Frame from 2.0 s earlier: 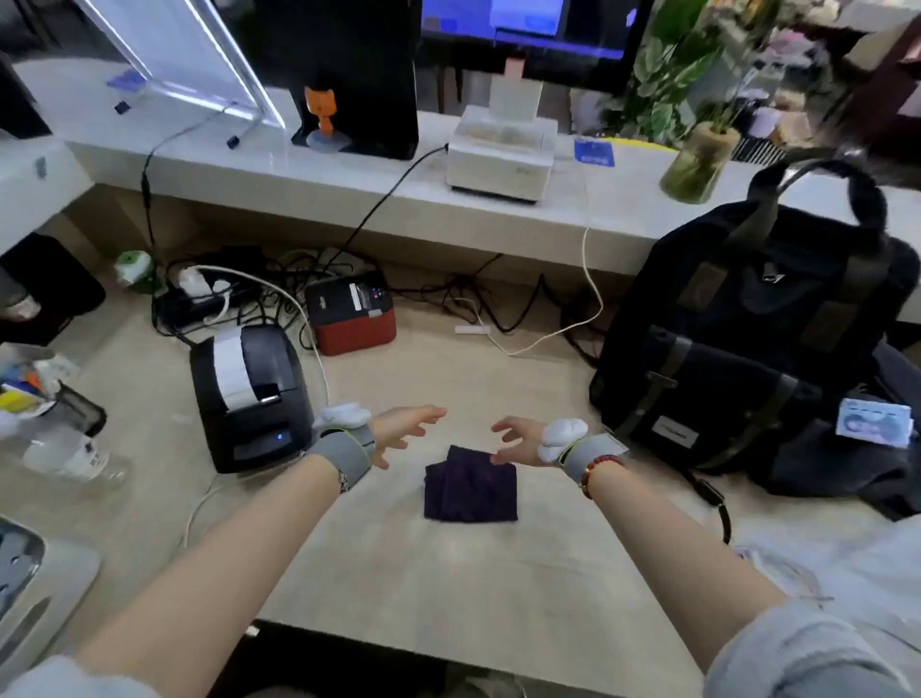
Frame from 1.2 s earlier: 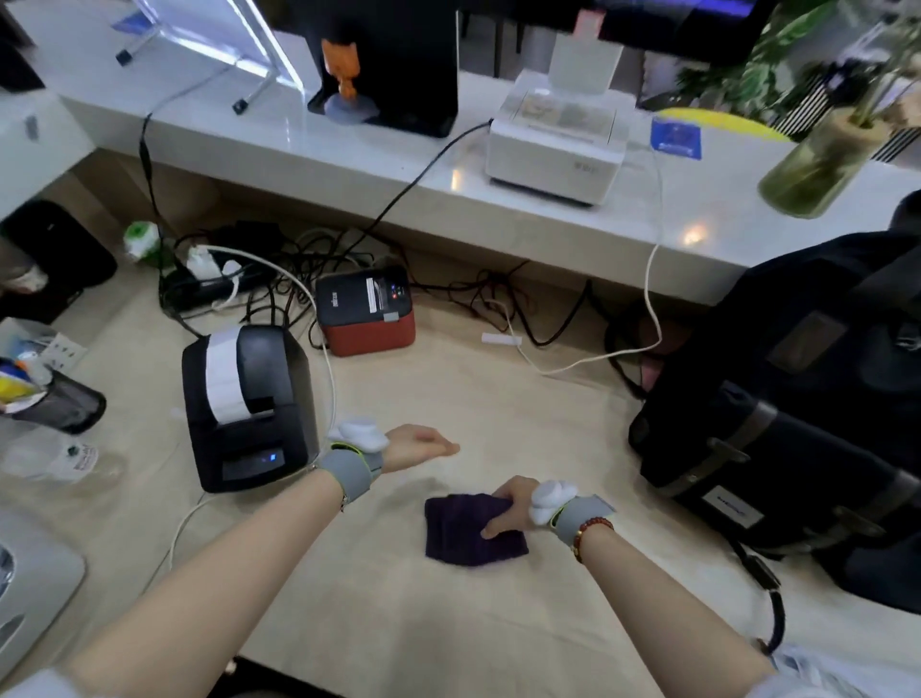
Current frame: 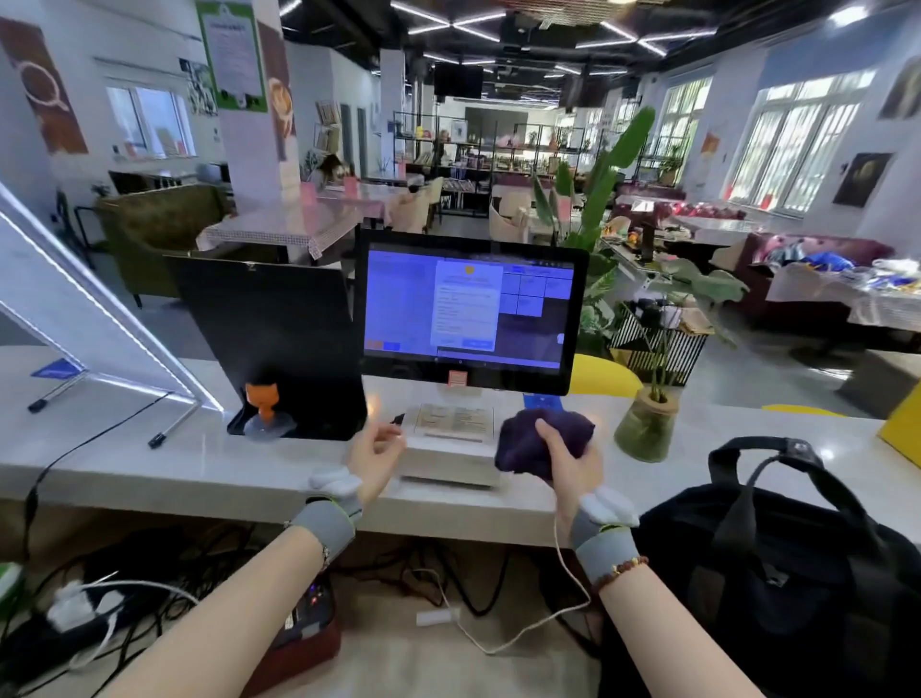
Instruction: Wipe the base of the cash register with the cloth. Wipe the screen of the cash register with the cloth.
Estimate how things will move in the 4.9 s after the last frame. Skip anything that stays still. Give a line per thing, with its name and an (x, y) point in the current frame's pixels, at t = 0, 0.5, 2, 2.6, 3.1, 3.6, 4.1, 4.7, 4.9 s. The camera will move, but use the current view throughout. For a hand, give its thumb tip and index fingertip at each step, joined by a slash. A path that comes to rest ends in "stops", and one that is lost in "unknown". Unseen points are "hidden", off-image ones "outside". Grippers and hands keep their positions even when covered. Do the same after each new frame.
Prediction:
purple cloth: (541, 442) (469, 434) (468, 412) (410, 451) (480, 462) (520, 438) (521, 468) (606, 283) (532, 272)
left hand: (402, 437)/(401, 432) (400, 427)/(403, 416) (393, 431)/(403, 418) (361, 416)/(406, 431) (400, 436)/(404, 418) (400, 434)/(406, 415) (402, 434)/(404, 415) (338, 345)/(357, 341) (349, 331)/(369, 330)
right hand: (537, 427)/(552, 423) (438, 456)/(452, 418) (463, 413)/(463, 408) (408, 494)/(388, 462) (491, 482)/(467, 472) (512, 426)/(513, 414) (517, 468)/(511, 445) (573, 299)/(612, 252) (506, 300)/(542, 250)

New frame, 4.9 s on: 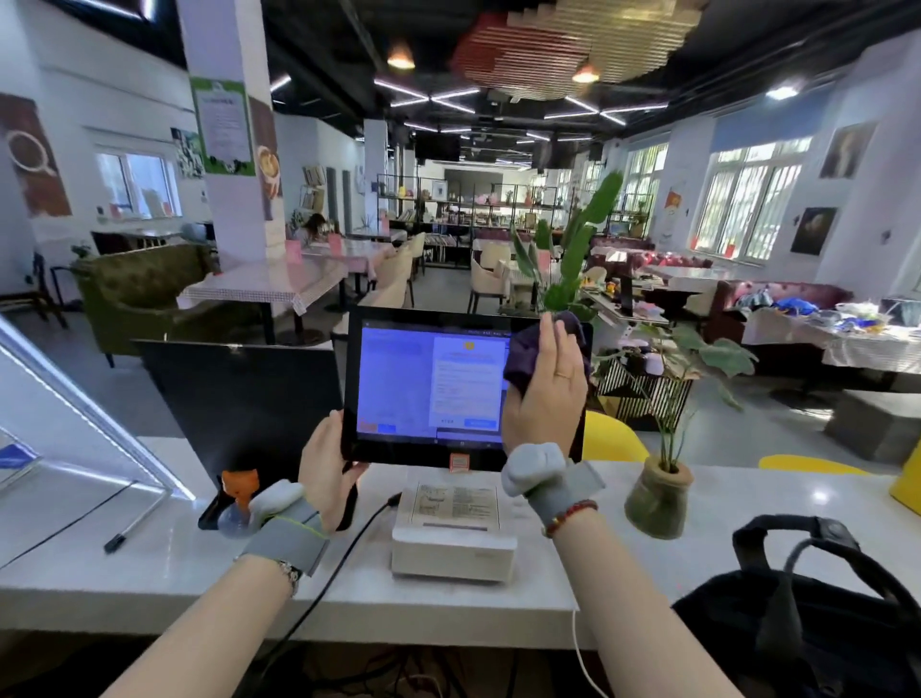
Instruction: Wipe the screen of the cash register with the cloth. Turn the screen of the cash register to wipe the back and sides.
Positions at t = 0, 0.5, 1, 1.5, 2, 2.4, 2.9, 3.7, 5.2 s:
purple cloth: (540, 353) (393, 345) (382, 409) (565, 370) (527, 452) (552, 440) (599, 373) (607, 377) (462, 565)
left hand: (342, 413)/(363, 411) (344, 419)/(361, 406) (302, 413)/(358, 411) (344, 418)/(370, 413) (343, 419)/(367, 417) (345, 418)/(367, 418) (344, 420)/(368, 423) (346, 417)/(371, 423) (400, 481)/(414, 504)
right hand: (510, 377)/(546, 325) (360, 388)/(360, 325) (383, 452)/(362, 431) (534, 402)/(528, 356) (492, 488)/(474, 439) (579, 453)/(574, 402) (585, 359)/(574, 354) (591, 341)/(569, 342) (479, 527)/(466, 523)

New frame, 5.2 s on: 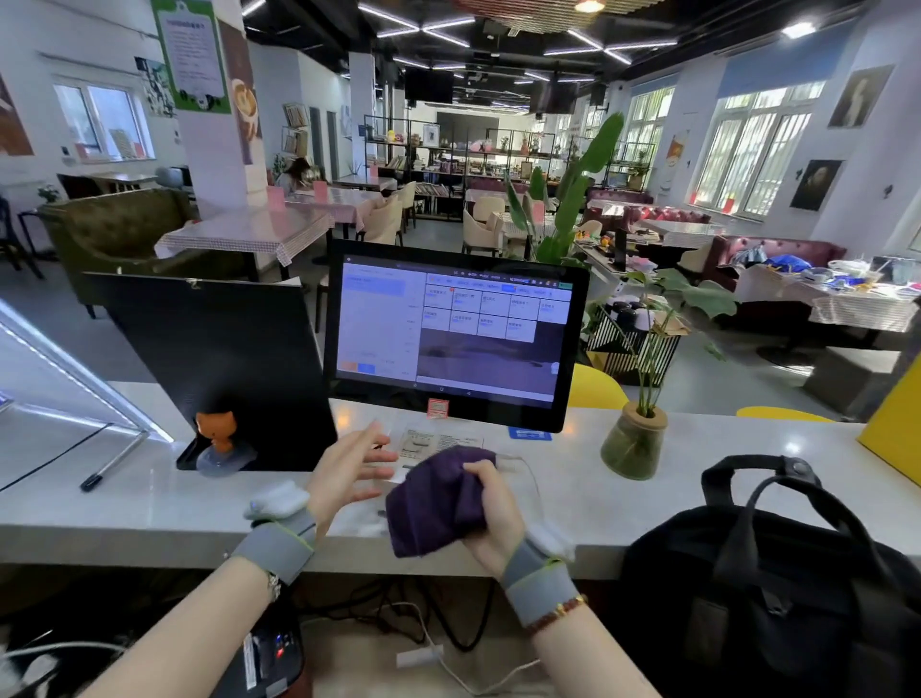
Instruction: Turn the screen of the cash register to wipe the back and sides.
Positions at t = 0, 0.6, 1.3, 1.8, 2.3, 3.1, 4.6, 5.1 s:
purple cloth: (437, 501) (326, 458) (314, 482) (396, 472) (399, 488) (434, 534) (483, 328) (436, 403)
white touchscreen cash register: (448, 374) (448, 374) (448, 374) (473, 379) (469, 382) (506, 388) (490, 380) (490, 392)
left hand: (376, 421)/(391, 444) (319, 448)/(317, 451) (296, 462)/(295, 469) (395, 435)/(387, 420) (403, 440)/(393, 448) (464, 485)/(445, 468) (498, 346)/(493, 325) (456, 392)/(454, 406)
right hand: (454, 466)/(442, 462) (371, 449)/(378, 437) (393, 521)/(402, 509) (413, 515)/(411, 477) (422, 526)/(443, 482) (533, 509)/(541, 437) (466, 235)/(464, 281) (479, 245)/(495, 297)

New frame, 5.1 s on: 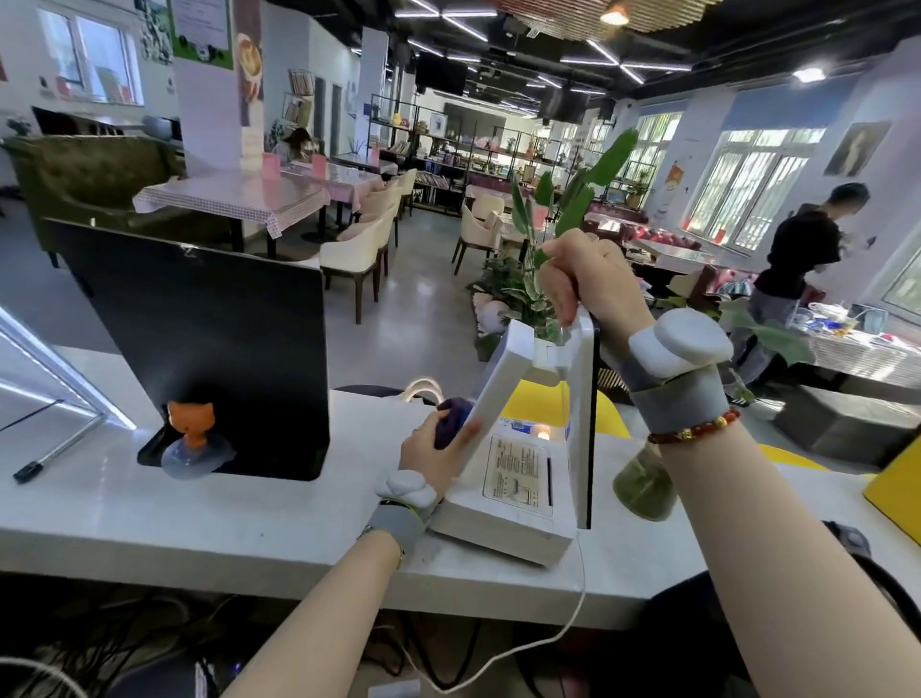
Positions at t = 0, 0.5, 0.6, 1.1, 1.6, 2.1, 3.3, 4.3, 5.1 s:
purple cloth: (455, 422) (515, 350) (505, 371) (492, 424) (468, 472) (569, 538) (551, 317) (557, 462) (412, 502)
white touchscreen cash register: (544, 429) (549, 431) (551, 433) (550, 430) (546, 431) (544, 435) (554, 409) (544, 417) (546, 416)
left hand: (483, 415)/(472, 426) (525, 388)/(536, 347) (523, 397)/(551, 372) (498, 457)/(509, 429) (506, 493)/(501, 496) (585, 564)/(617, 537) (542, 305)/(546, 278) (551, 428)/(571, 423) (377, 505)/(383, 464)
right hand: (546, 249)/(564, 315) (551, 245)/(568, 312) (551, 244)/(568, 313) (554, 245)/(570, 312) (555, 246)/(569, 309) (557, 247)/(573, 309) (541, 245)/(507, 251) (551, 233)/(498, 270) (550, 237)/(499, 274)

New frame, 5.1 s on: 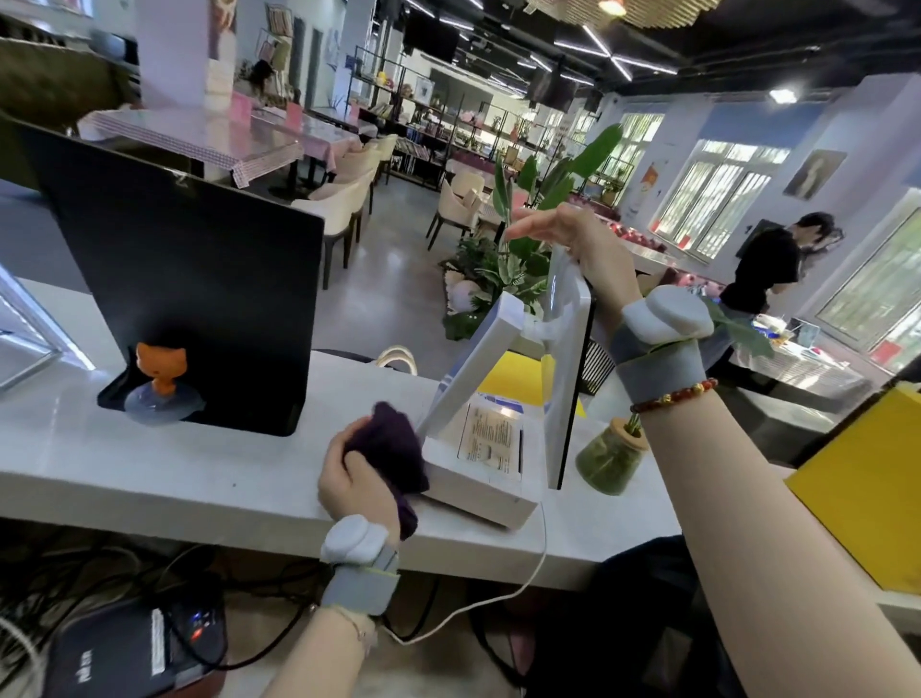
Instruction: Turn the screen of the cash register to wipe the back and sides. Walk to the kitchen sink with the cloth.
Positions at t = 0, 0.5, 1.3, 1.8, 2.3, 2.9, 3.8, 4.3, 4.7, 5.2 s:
purple cloth: (391, 461) (462, 508) (478, 524) (472, 519) (436, 496) (421, 470) (408, 557) outside outside hidden
white touchscreen cash register: (532, 386) (529, 383) (508, 374) (515, 374) (521, 363) (528, 358) (530, 357) (530, 357) (530, 357) hidden
left hand: (357, 462)/(365, 423) (471, 511)/(433, 485) (453, 502)/(439, 492) (468, 469)/(442, 478) (446, 453)/(448, 462) (434, 416)/(431, 437) (430, 492)/(424, 503) outside outside unknown
right hand: (556, 212)/(503, 243) (575, 208)/(517, 232) (533, 412)/(529, 405) (535, 421)/(522, 433) (561, 451)/(544, 454) (555, 488)/(550, 477) (555, 535)/(574, 520) outside outside unknown

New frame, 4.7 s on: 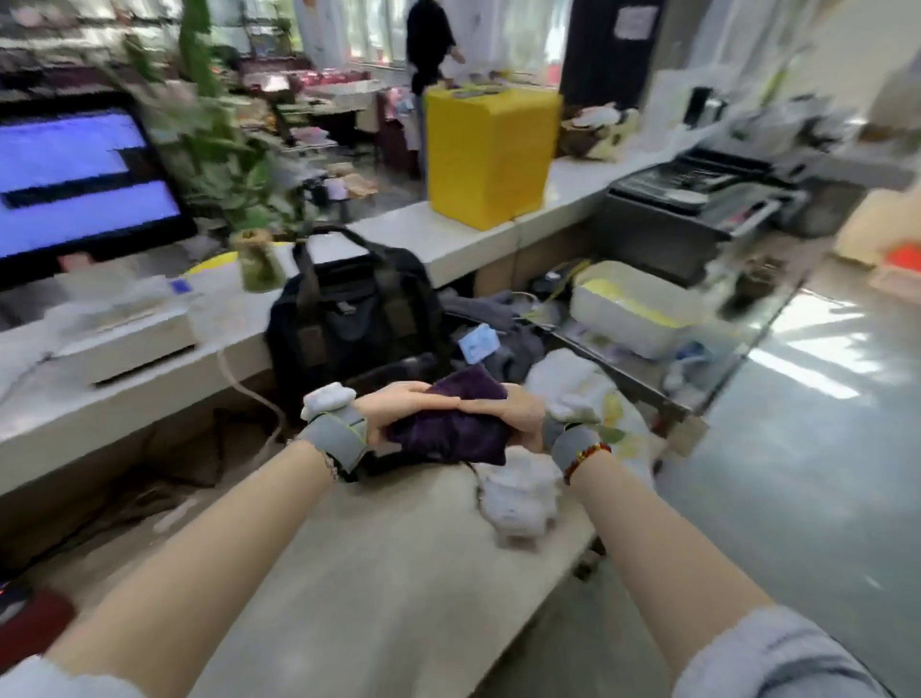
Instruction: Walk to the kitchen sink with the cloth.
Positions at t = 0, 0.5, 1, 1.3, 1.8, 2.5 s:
purple cloth: (455, 417) outside outside outside hidden hidden
left hand: (460, 404)/(460, 408) outside outside outside unknown
right hand: (451, 408)/(454, 401) outside outside unknown

